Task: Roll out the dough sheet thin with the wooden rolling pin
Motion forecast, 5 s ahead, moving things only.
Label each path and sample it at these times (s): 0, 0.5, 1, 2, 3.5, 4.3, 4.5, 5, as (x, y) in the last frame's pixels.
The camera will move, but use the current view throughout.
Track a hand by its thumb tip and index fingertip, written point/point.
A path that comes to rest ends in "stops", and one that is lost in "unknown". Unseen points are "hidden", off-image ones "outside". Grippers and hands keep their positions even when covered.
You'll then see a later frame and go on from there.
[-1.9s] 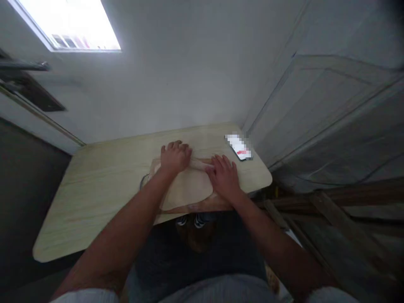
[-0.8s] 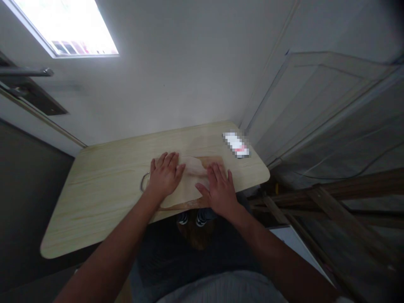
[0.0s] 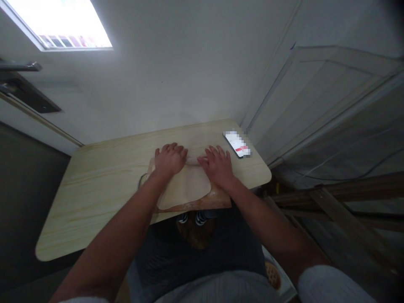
wooden rolling pin: (194, 161) (191, 183) (195, 177) (196, 181) (203, 197) (187, 219) (184, 217) (203, 214)
left hand: (186, 150)/(185, 150) (184, 201)/(179, 182) (179, 196)/(174, 189) (180, 190)/(177, 183) (191, 179)/(188, 165) (188, 172)/(186, 161) (184, 173)/(184, 162) (224, 167)/(219, 156)
right hand: (200, 159)/(205, 150) (206, 204)/(210, 182) (218, 183)/(221, 169) (205, 183)/(208, 173) (223, 199)/(221, 192) (188, 256)/(195, 257) (183, 261)/(195, 261) (199, 248)/(201, 245)

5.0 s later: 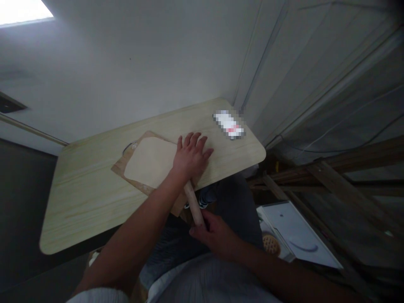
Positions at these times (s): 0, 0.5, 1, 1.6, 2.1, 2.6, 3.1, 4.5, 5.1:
wooden rolling pin: (193, 199) (172, 205) (167, 215) (189, 203) (170, 212) (165, 199) (187, 173) (191, 160) (189, 169)
wooden cutting board with metal handle: (160, 171) (160, 171) (160, 171) (160, 171) (160, 171) (162, 170) (160, 161) (156, 162) (156, 162)
left hand: (212, 151)/(207, 139) (170, 160)/(172, 149) (166, 168)/(173, 160) (197, 153)/(194, 145) (176, 167)/(175, 152) (129, 174)/(127, 162) (147, 194)/(137, 182) (173, 138)/(170, 136) (172, 158)/(168, 147)
right hand: (191, 231)/(193, 228) (167, 247)/(172, 238) (159, 243)/(165, 242) (188, 223)/(191, 225) (164, 243)/(170, 239) (171, 234)/(175, 231) (194, 198)/(198, 198) (208, 163)/(212, 153) (206, 168)/(212, 166)

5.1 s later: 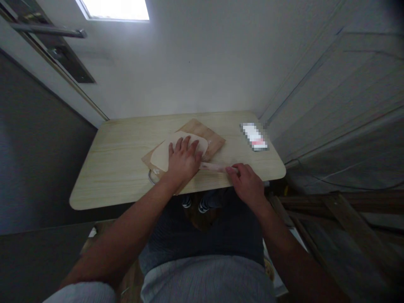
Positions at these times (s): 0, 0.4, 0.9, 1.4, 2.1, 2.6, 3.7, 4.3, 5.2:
wooden rolling pin: (212, 167) (209, 172) (210, 174) (212, 174) (201, 183) (207, 174) (216, 173) (230, 164) (228, 162)
left hand: (201, 153)/(198, 142) (200, 169)/(196, 154) (212, 148)/(213, 138) (230, 135)/(224, 137) (200, 145)/(201, 141) (203, 142)/(201, 135) (205, 153)/(204, 139) (229, 134)/(225, 126) (212, 150)/(201, 136)
right hand: (229, 169)/(232, 169) (225, 173)/(231, 169) (223, 188)/(223, 185) (218, 194)/(217, 193) (203, 205)/(206, 194) (214, 191)/(212, 188) (224, 190)/(227, 182) (241, 175)/(240, 176) (240, 171)/(244, 167)

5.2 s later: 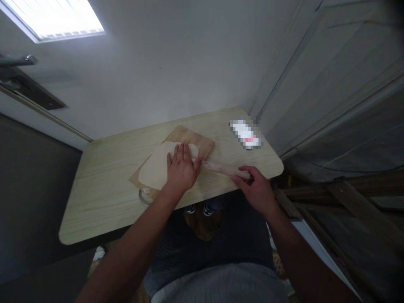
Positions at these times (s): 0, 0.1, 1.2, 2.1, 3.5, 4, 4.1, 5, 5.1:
wooden rolling pin: (219, 168) (219, 164) (202, 179) (174, 186) (167, 200) (191, 188) (192, 186) (188, 187) (192, 185)
left hand: (200, 159)/(187, 144) (202, 149)/(191, 137) (196, 151)/(198, 140) (160, 161)/(163, 157) (142, 182)/(146, 176) (159, 197)/(155, 187) (163, 200)/(160, 190) (171, 200)/(171, 192) (176, 201)/(175, 192)
right hand: (233, 177)/(238, 170) (237, 171)/(240, 167) (210, 196)/(209, 197) (180, 209)/(182, 215) (180, 223)/(182, 216) (204, 211)/(206, 205) (204, 206)/(206, 201) stops

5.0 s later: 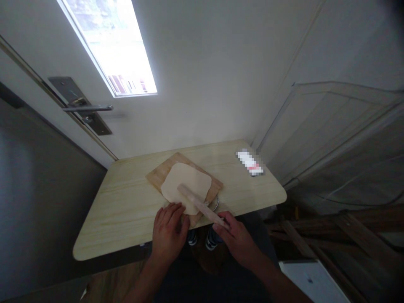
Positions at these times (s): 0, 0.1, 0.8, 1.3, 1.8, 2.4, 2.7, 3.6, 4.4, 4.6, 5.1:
wooden rolling pin: (203, 207) (206, 204) (210, 205) (213, 201) (211, 199) (218, 196) (211, 201) (212, 203) (221, 201) (220, 201) (216, 201)
left hand: (187, 218)/(187, 210) (191, 220)/(191, 211) (203, 179)/(202, 173) (213, 171)/(211, 165) (201, 172)/(200, 166) (218, 164)/(216, 158) (208, 168)/(209, 162) (212, 164)/(212, 163) (226, 161)/(221, 162) (224, 162)/(221, 163) (215, 163)/(215, 163)
right hand: (215, 225)/(214, 222) (217, 223)/(216, 221) (219, 217)/(219, 215) (224, 211)/(224, 209) (223, 212)/(223, 212) (234, 203)/(230, 209) (221, 215)/(221, 209) (215, 221)/(217, 211) (232, 211)/(227, 213) (230, 212)/(226, 213) (222, 218)/(221, 212)

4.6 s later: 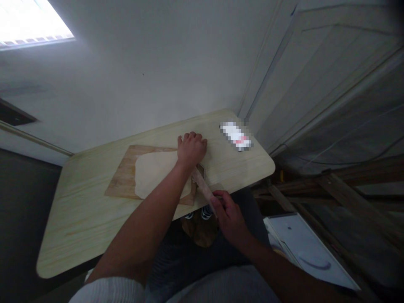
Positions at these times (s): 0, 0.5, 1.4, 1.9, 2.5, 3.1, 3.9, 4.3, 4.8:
wooden rolling pin: (203, 186) (199, 187) (196, 188) (208, 179) (199, 185) (205, 173) (221, 176) (222, 178) (199, 186)
wooden cutting board with metal handle: (155, 174) (155, 174) (155, 174) (155, 174) (155, 174) (155, 174) (155, 174) (157, 174) (168, 172)
left hand: (205, 140)/(202, 141) (194, 143)/(195, 142) (184, 148)/(186, 145) (207, 134)/(204, 135) (186, 147)/(186, 145) (193, 137)/(191, 132) (183, 163)/(184, 157) (207, 190)/(208, 184) (160, 226)/(161, 220)
right hand: (213, 198)/(211, 197) (205, 205)/(205, 198) (204, 209)/(206, 196) (222, 192)/(220, 189) (208, 201)/(209, 193) (221, 181)/(222, 184) (227, 201)/(225, 196) (229, 199)/(228, 195) (215, 205)/(212, 198)

